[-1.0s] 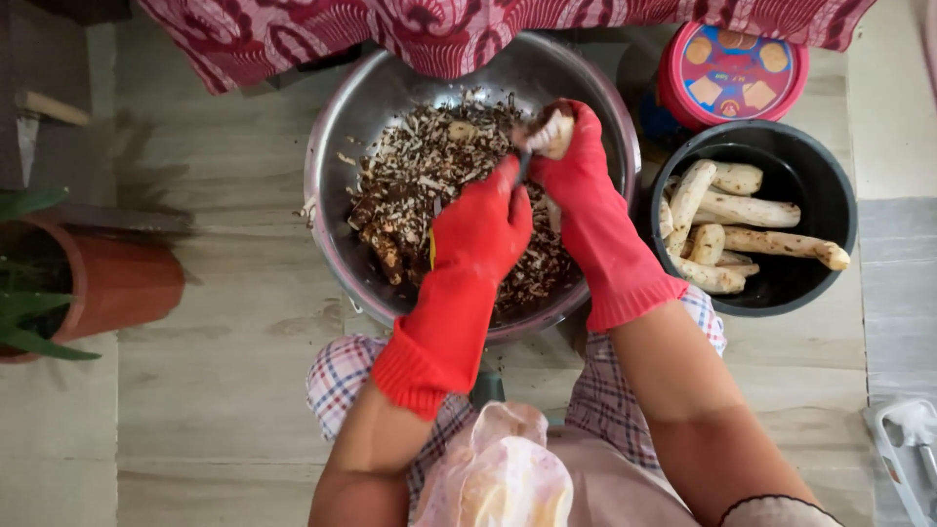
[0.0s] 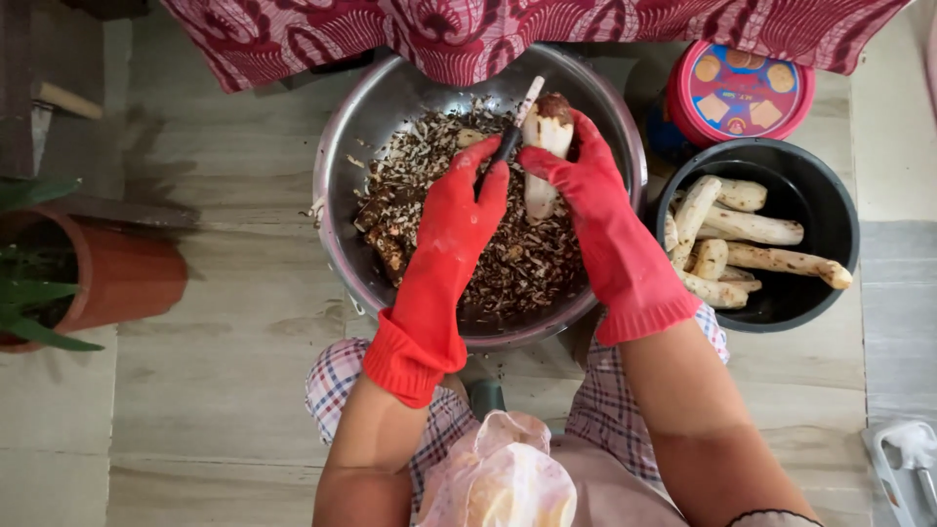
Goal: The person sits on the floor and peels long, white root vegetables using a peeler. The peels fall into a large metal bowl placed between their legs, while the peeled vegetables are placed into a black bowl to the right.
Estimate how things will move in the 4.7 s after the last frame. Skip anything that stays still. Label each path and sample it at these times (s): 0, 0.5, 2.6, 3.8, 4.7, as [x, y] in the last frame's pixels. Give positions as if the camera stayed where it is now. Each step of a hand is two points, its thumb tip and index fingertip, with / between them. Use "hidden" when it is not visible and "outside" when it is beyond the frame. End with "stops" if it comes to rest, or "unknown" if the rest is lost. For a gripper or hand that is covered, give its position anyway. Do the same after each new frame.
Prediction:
black-handled vegetable peeler: [515, 126] [531, 171] [532, 176] [521, 149] [537, 172]
long white root vegetable: [545, 154] [564, 150] [552, 139] [541, 158] [564, 141]
left hand: [501, 163]/[497, 138] [523, 207]/[523, 173] [529, 215]/[520, 189] [516, 186]/[514, 158] [527, 204]/[521, 178]
right hand: [511, 155]/[553, 107] [538, 155]/[557, 114] [545, 146]/[562, 123] [529, 146]/[528, 134] [547, 155]/[563, 144]

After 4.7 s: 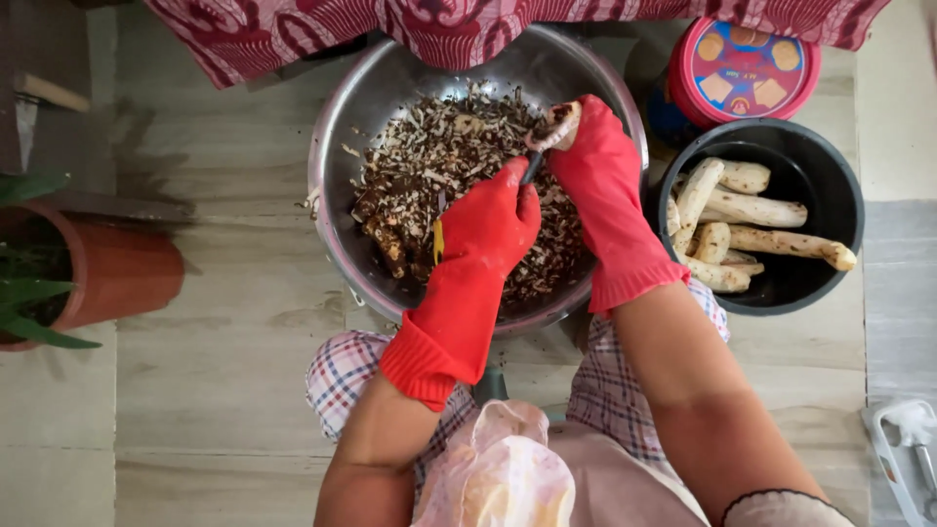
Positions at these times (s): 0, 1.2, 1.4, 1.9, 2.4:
black-handled vegetable peeler: [536, 158] [515, 144] [533, 164] [512, 152] [507, 146]
long white root vegetable: [564, 126] [567, 129] [569, 122] [558, 137] [547, 153]
left hand: [525, 191]/[520, 165] [501, 177]/[495, 157] [517, 205]/[515, 173] [487, 190]/[489, 160] [484, 186]/[484, 153]
right hand: [546, 141]/[563, 130] [546, 162]/[551, 112] [541, 138]/[561, 107] [539, 176]/[539, 79] [540, 201]/[525, 88]

